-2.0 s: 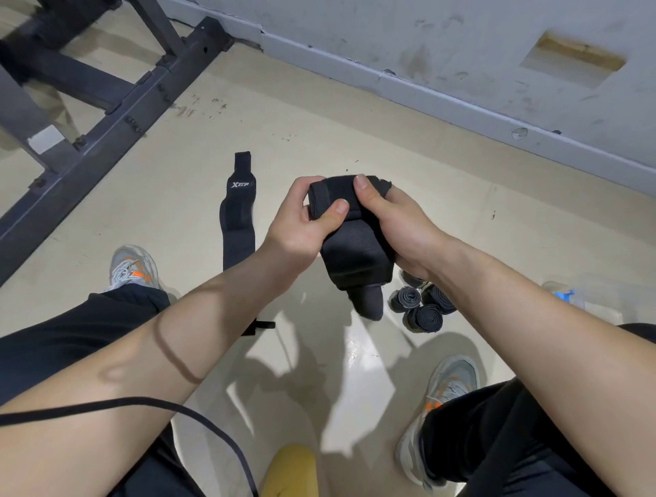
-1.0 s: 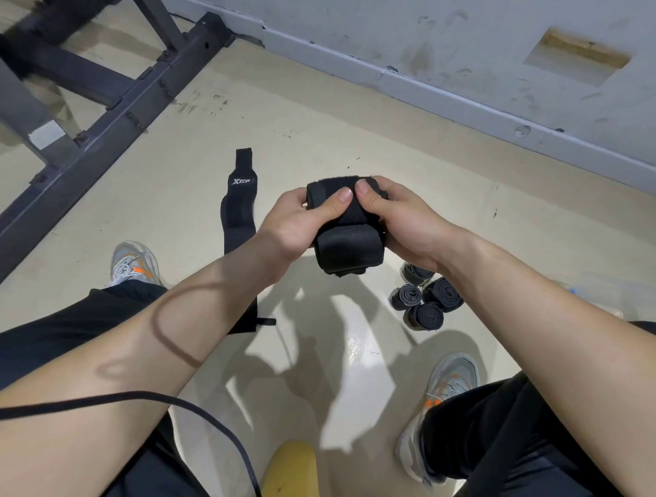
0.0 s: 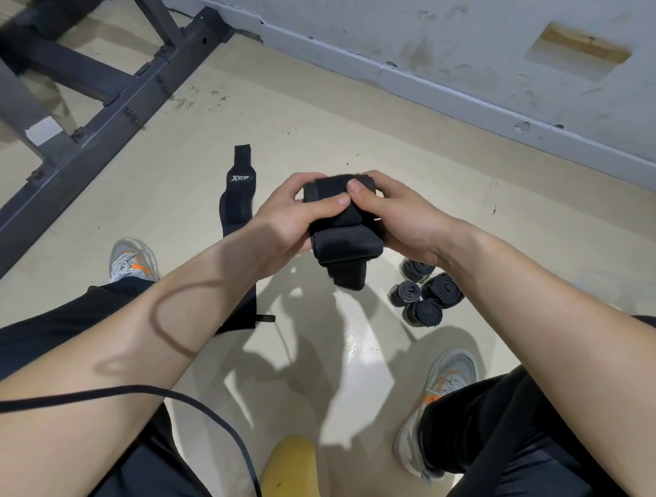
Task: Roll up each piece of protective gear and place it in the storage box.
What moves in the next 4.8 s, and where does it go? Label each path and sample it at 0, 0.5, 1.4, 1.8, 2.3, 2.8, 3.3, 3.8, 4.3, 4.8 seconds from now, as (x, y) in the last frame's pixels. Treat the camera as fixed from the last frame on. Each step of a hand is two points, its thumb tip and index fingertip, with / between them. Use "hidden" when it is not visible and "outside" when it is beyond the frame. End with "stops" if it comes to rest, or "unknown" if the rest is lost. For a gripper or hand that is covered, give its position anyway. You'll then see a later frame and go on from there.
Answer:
black wrist wrap: (343, 220) (326, 202) (315, 186) (315, 188) (344, 209) (343, 212) (316, 194) (329, 194) (348, 220) (357, 213)
left hand: (345, 197)/(338, 186) (316, 171)/(329, 180) (303, 155)/(282, 151) (310, 170)/(289, 151) (339, 199)/(332, 166) (334, 175)/(344, 190) (304, 166)/(314, 175) (322, 182)/(326, 181) (345, 214)/(347, 195) (345, 201)/(355, 184)
right hand: (346, 185)/(341, 192) (334, 201)/(341, 202) (346, 196)/(346, 209) (340, 201)/(341, 206) (362, 155)/(339, 193) (349, 181)/(340, 192) (363, 226)/(329, 191) (352, 189)/(349, 187) (348, 193)/(350, 189) (349, 187)/(358, 186)

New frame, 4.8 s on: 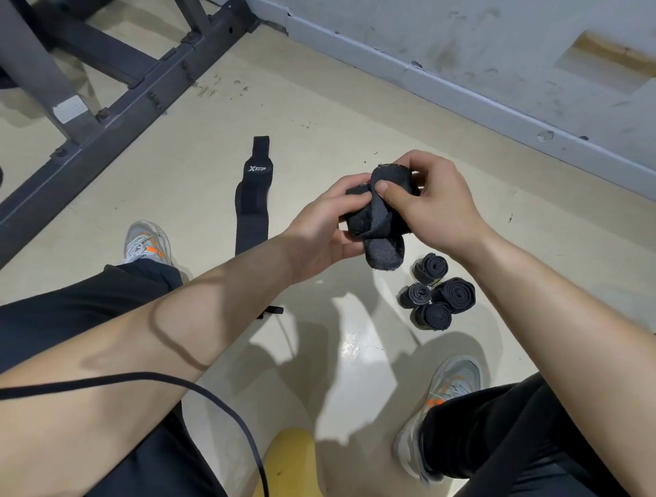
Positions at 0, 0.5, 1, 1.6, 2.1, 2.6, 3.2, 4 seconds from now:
black wrist wrap: (380, 210) (381, 224) (349, 194) (356, 202) (369, 218) (373, 227) (405, 228) (408, 247)
left hand: (370, 198)/(380, 181) (390, 217)/(384, 194) (344, 175)/(348, 179) (361, 185)/(366, 192) (365, 186)/(379, 209) (376, 198)/(370, 212) (406, 203)/(404, 212) (397, 255)/(404, 245)
right hand: (375, 183)/(384, 183) (379, 184)/(394, 186) (406, 198)/(376, 180) (375, 196)/(380, 189) (372, 195)/(364, 198) (374, 195)/(362, 229) (411, 216)/(403, 225) (405, 248)/(418, 245)

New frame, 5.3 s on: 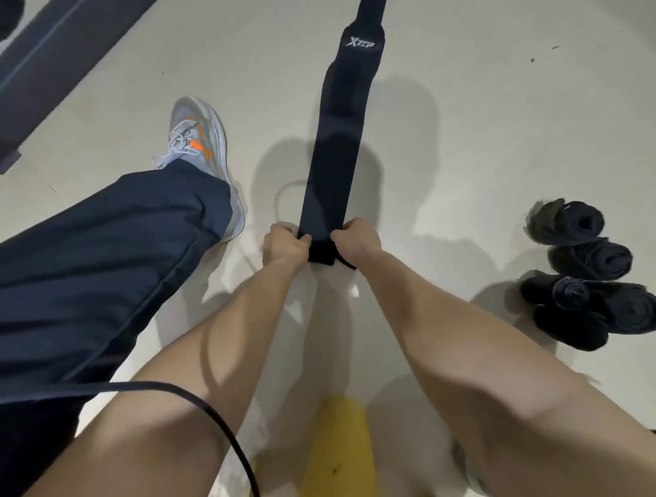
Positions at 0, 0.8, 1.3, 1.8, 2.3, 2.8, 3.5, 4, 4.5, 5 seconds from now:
black wrist wrap with white logo: (340, 133) (403, 158) outside outside outside outside outside outside outside (638, 214)
left hand: (304, 235)/(293, 234) (423, 176)/(419, 172) unknown
right hand: (340, 238)/(340, 241) (469, 215)/(457, 182) unknown

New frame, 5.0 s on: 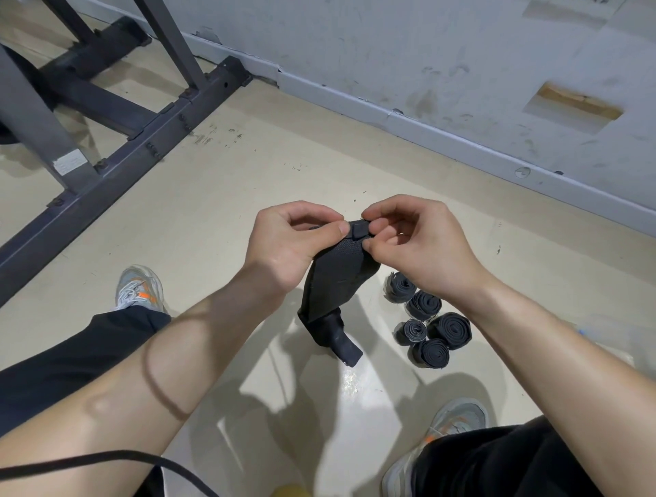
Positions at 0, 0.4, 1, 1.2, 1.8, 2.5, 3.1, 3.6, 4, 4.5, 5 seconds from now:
black wrist wrap with white logo: (336, 279) (343, 280) (346, 282) (346, 281) (342, 283) (351, 279) (346, 278) (344, 275) (343, 275) (343, 280) (347, 274)
left hand: (344, 229)/(342, 224) (351, 232)/(348, 228) (345, 231)/(346, 226) (343, 219)/(348, 233) (351, 238)/(350, 224) (352, 233)/(343, 225) (342, 242)/(343, 222) (346, 234)/(342, 224) (337, 237)/(334, 219) (347, 245)/(342, 223) (349, 223)/(352, 236)
right hand: (367, 243)/(363, 221) (365, 234)/(368, 224) (356, 236)/(358, 235) (355, 237)/(357, 230) (357, 245)/(360, 227) (361, 227)/(357, 221) (358, 215)/(350, 231) (349, 225)/(349, 226) (359, 211)/(341, 229) (364, 207)/(352, 232) (362, 228)/(356, 225)

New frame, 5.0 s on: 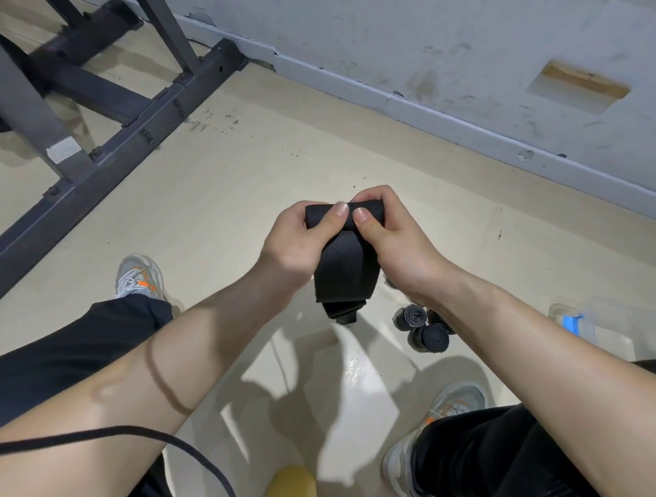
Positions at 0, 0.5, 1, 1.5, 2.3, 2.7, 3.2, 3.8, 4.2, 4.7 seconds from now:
black wrist wrap with white logo: (345, 256) (348, 258) (338, 257) (349, 257) (346, 253) (346, 256) (347, 257) (314, 236) (325, 249) (348, 258)
left hand: (347, 203)/(350, 218) (353, 226)/(337, 206) (349, 219)/(340, 203) (356, 203)/(346, 209) (354, 207)/(343, 199) (349, 204)/(349, 212) (348, 203)/(344, 206) (271, 159)/(293, 166) (307, 182)/(301, 168) (347, 225)/(338, 193)
right hand: (360, 210)/(354, 207) (361, 202)/(355, 212) (349, 201)/(351, 208) (355, 207)/(355, 206) (353, 199)/(350, 203) (358, 206)/(353, 212) (357, 198)/(342, 211) (337, 267)/(324, 258) (335, 241)/(335, 230) (358, 201)/(353, 202)

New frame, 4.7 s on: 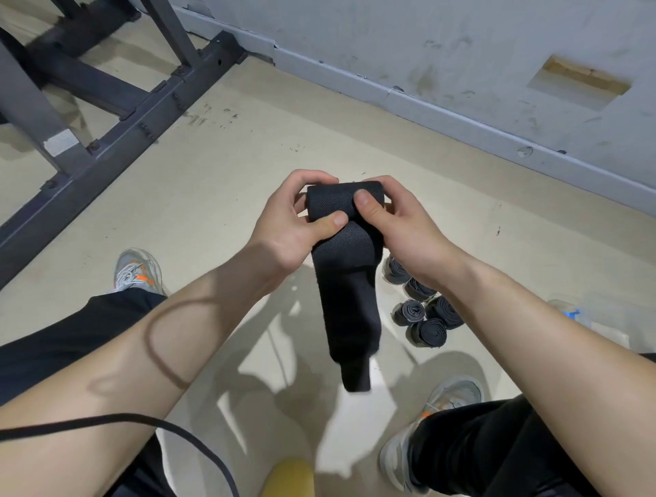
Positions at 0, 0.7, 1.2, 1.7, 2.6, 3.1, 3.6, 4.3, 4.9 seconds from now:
black wrist wrap with white logo: (346, 251) (341, 242) (345, 240) (350, 261) (356, 253) (350, 253) (354, 258) (350, 237) (347, 243)
left hand: (345, 218)/(337, 186) (345, 214)/(332, 194) (344, 206)/(336, 202) (355, 196)/(345, 209) (354, 225)/(336, 193) (342, 206)/(334, 194) (340, 199)/(340, 196) (337, 199)/(338, 195) (342, 207)/(342, 206)
right hand: (356, 194)/(352, 196) (355, 180)/(340, 193) (352, 200)/(350, 190) (348, 204)/(349, 204) (351, 197)/(347, 200) (348, 211)/(349, 189) (351, 208)/(346, 196) (353, 209)/(348, 186) (349, 194)/(350, 198)

